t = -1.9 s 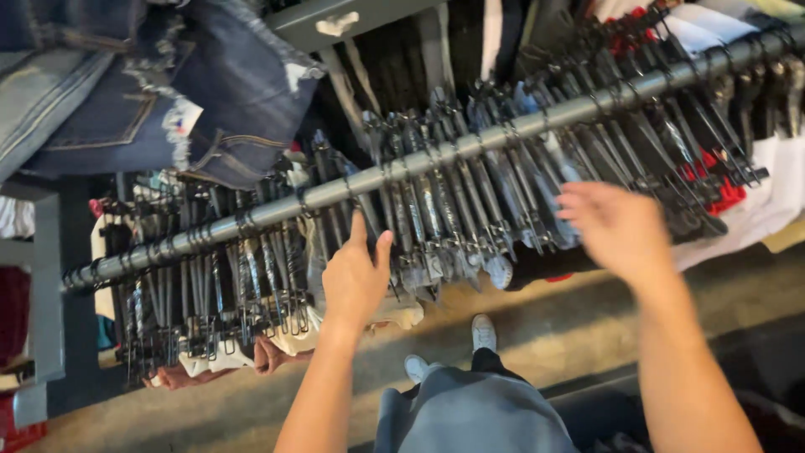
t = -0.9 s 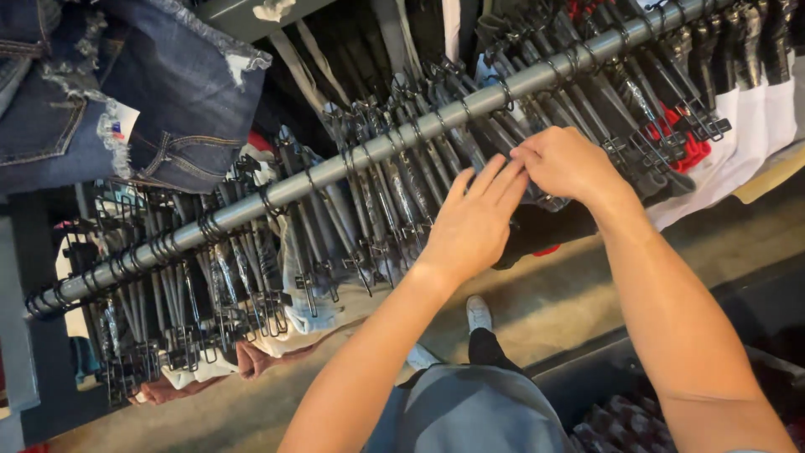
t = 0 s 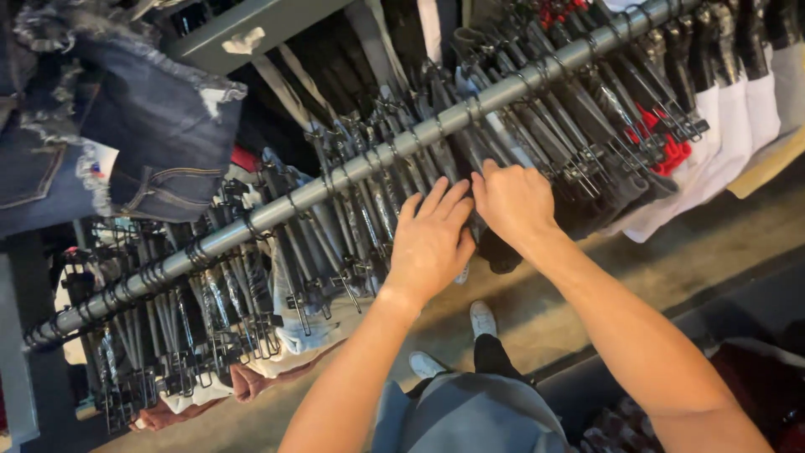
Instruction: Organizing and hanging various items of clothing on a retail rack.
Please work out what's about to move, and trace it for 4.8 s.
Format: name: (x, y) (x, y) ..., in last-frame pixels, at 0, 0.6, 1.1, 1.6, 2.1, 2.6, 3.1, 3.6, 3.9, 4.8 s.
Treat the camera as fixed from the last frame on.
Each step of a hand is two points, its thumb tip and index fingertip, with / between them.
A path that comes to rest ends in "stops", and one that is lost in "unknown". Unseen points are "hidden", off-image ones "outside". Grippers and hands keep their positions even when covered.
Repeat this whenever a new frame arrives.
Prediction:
black clip hanger: (479, 136) (485, 147) (479, 138) (464, 131) (471, 124) (478, 121) (474, 129) (490, 160) (645, 258) (435, 135)
left hand: (466, 232)/(472, 200) (463, 229)/(472, 197) (461, 227)/(467, 192) (457, 221)/(463, 192) (460, 223)/(463, 193) (457, 223)/(462, 194) (458, 225)/(459, 194) (457, 223)/(462, 190) (400, 256)/(368, 214) (359, 235)/(352, 209)
right hand: (477, 180)/(493, 179) (501, 183)/(513, 186) (473, 183)/(484, 185) (479, 177)/(488, 166) (477, 166)/(482, 166) (492, 156)/(491, 135) (483, 174)/(487, 153) (536, 220)/(523, 193) (657, 333)/(655, 289) (466, 181)/(484, 172)

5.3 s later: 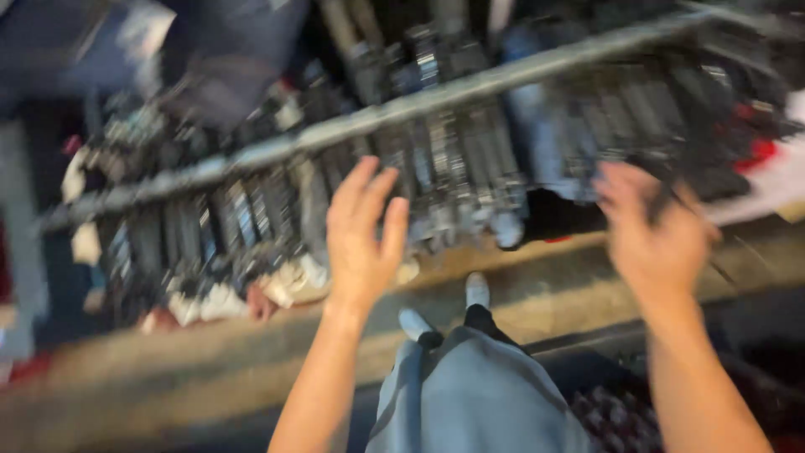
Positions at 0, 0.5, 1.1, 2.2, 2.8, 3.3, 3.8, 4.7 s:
black clip hanger: (667, 195) (483, 343) (346, 384) hidden hidden hidden hidden hidden
left hand: (401, 206)/(390, 174) (318, 363)/(321, 355) (367, 447)/(373, 425) outside outside (363, 376)/(351, 355) (362, 344)/(336, 305) (187, 393)/(179, 349)
right hand: (619, 184)/(624, 182) (485, 353)/(490, 340) (362, 388)/(357, 377) (447, 376)/(447, 376) (421, 367)/(418, 363) (398, 356)/(387, 345) (378, 333)/(349, 318) outside

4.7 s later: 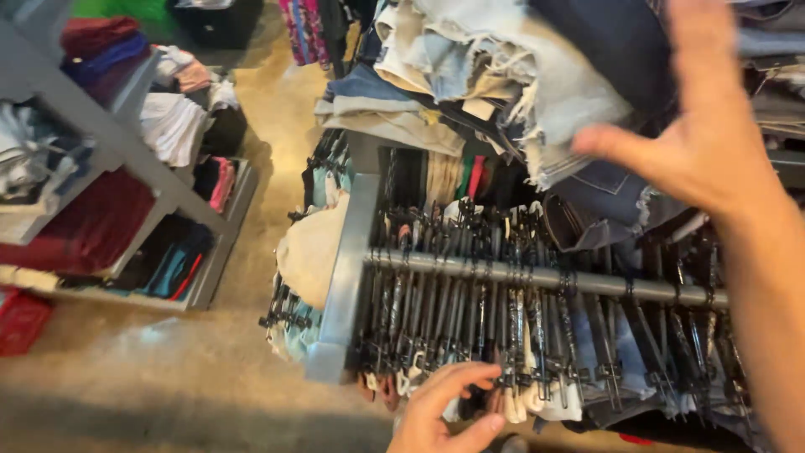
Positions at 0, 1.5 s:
dark blue frayed denim shorts: (616, 189) (484, 283)
left hand: (495, 423)/(495, 374) (304, 371)/(343, 354)
right hand: (580, 163)/outside (470, 427)/(472, 407)

